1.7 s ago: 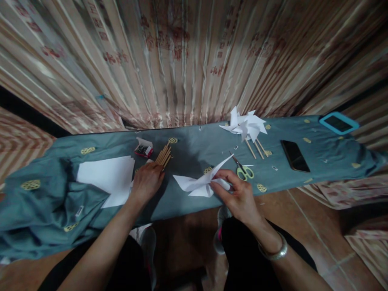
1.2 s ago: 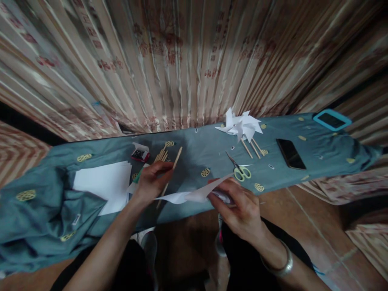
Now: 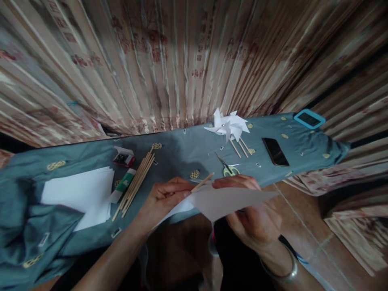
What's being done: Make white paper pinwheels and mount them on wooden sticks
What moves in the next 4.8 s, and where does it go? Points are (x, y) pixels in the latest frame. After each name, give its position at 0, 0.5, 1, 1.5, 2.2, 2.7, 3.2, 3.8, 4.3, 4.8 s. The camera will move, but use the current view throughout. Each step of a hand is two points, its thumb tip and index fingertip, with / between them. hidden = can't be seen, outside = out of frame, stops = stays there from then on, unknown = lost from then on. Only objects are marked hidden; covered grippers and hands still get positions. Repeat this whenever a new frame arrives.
white paper pinwheel: (218, 200) (221, 205) (222, 207) (221, 207) (198, 182) (195, 180) (195, 180) (195, 182) (196, 184) (198, 179)
wooden stick: (196, 188) (195, 195) (194, 195) (194, 195) hidden hidden hidden hidden hidden (186, 193)
left hand: (192, 193)/(195, 192) (193, 199)/(197, 197) (193, 199)/(197, 199) (193, 199)/(197, 203) (183, 196)/(179, 211) (183, 192)/(182, 202) (185, 197)/(188, 201) (186, 198)/(188, 202) (189, 200)/(188, 203) (190, 198)/(188, 206)
right hand: (222, 198)/(216, 188) (224, 201)/(214, 190) (225, 201)/(214, 190) (223, 201)/(213, 190) (203, 183)/(206, 177) (199, 181)/(203, 172) (199, 185)/(201, 179) (199, 187)/(201, 180) (200, 186)/(201, 180) (201, 181)/(201, 174)

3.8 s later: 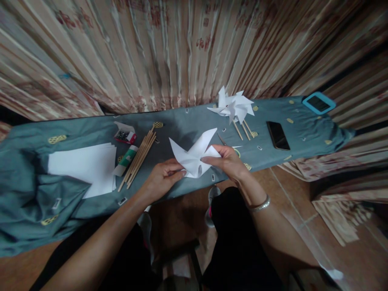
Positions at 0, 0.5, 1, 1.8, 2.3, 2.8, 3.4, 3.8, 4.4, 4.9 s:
white paper pinwheel: (196, 158) (197, 160) (199, 155) (191, 155) (181, 162) (183, 157) (181, 154) (173, 147) (168, 141) (168, 141)
wooden stick: hidden hidden (187, 168) (171, 207) (166, 223) (171, 196) (171, 192) (167, 183) (172, 174) (175, 174)
left hand: (187, 173)/(188, 177) (190, 174)/(189, 178) (191, 172)/(188, 181) (183, 184)/(184, 193) (179, 189)/(180, 200) (179, 183)/(180, 193) (177, 180)/(179, 182) (173, 176)/(175, 173) (177, 172)/(177, 168) (180, 171)/(178, 168)
right hand: (200, 162)/(202, 156) (201, 161)/(202, 156) (202, 157)/(202, 151) (193, 156)/(192, 152) (183, 163)/(184, 158) (184, 158)/(183, 154) (186, 154)/(186, 154) (189, 157)/(193, 156) (185, 161)/(188, 163) (182, 165)/(185, 168)

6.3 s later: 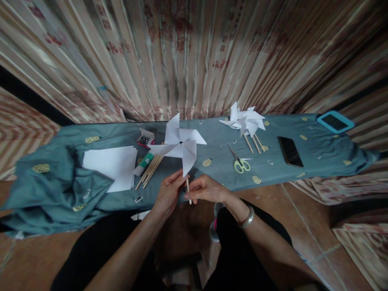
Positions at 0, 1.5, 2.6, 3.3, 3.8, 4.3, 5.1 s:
white paper pinwheel: (181, 143) (192, 145) (190, 143) (194, 145) (196, 146) (192, 144) (191, 143)
wooden stick: (187, 181) (193, 175) (192, 181) (193, 178) (195, 178) (192, 174) (192, 173)
left hand: (192, 176)/(189, 171) (198, 181)/(194, 177) (197, 181)/(193, 177) (199, 182)/(195, 177) (199, 183)/(196, 178) (197, 180)/(193, 176) (197, 180)/(193, 176)
right hand: (181, 200)/(190, 201) (211, 157)/(214, 152) (197, 169)/(199, 173) (224, 147)/(227, 150) (216, 152)/(220, 148) (210, 160)/(214, 154) (200, 169)/(203, 164)

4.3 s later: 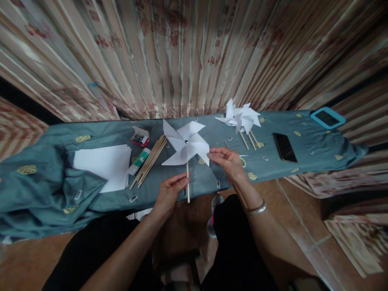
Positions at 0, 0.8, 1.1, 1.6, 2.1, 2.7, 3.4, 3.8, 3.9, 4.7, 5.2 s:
right hand: (205, 157)/(210, 151) (195, 167)/(198, 162) (191, 168)/(194, 165) (215, 147)/(216, 149) (214, 149)/(217, 143) (209, 154)/(211, 148) (201, 163)/(203, 155) (199, 163)/(200, 157) (198, 163)/(200, 158) (196, 165)/(196, 162) (195, 163)/(200, 163)

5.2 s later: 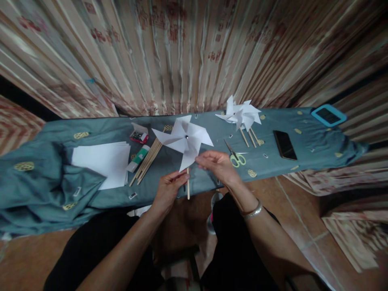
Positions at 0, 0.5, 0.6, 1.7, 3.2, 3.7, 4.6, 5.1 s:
white paper pinwheel: (187, 137) (192, 139) (190, 138) (183, 136) (201, 120) (234, 110) (234, 118) (234, 118)
wooden stick: (188, 171) (191, 174) (190, 173) (186, 166) (206, 163) (237, 140) (239, 143) (239, 143)
left hand: (193, 175)/(189, 170) (195, 178)/(193, 173) (195, 177)/(191, 172) (191, 174)/(188, 169) (210, 164)/(203, 158) (213, 164)/(207, 155) (192, 163)/(189, 155) (49, 191)/(77, 165)
right hand: (194, 159)/(199, 160) (215, 143)/(218, 138) (212, 145)/(215, 141) (195, 158)/(198, 161) (202, 151)/(203, 157) (234, 130)/(236, 132) (197, 145)/(196, 141) (179, 173)/(175, 168)

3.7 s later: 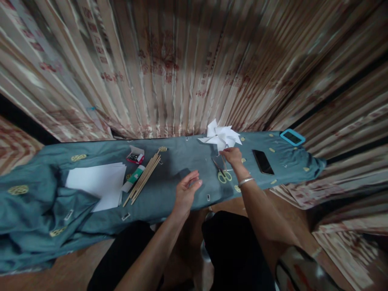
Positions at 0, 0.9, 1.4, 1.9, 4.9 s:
left hand: (203, 181)/(198, 173) (185, 180)/(183, 173) (83, 201)/(96, 183) unknown
right hand: (220, 151)/(222, 153) (189, 165)/(188, 161) (173, 191)/(169, 187) (129, 254)/(129, 243) outside

